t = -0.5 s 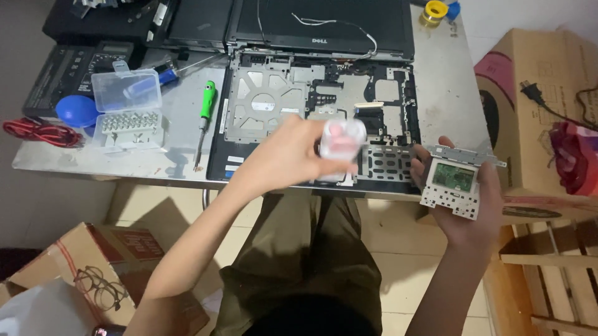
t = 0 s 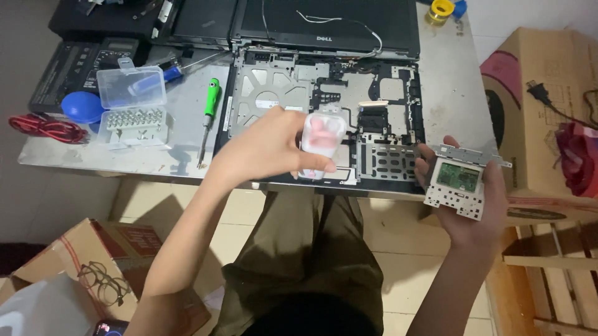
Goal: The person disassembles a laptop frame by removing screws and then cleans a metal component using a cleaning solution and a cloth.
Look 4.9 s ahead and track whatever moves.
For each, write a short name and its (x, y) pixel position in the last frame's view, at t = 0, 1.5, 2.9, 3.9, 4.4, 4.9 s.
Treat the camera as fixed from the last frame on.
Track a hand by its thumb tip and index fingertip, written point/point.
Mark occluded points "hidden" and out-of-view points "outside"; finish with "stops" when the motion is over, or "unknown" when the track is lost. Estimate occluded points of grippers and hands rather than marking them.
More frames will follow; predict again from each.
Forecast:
clear plastic bottle with pink markings: (320, 142) (300, 126) (295, 131) (315, 100) (316, 93) (333, 94)
left hand: (334, 171)/(313, 162) (320, 140)/(300, 118) (312, 152)/(300, 146) (335, 122)/(309, 111) (334, 112)/(322, 97) (353, 108)/(338, 97)

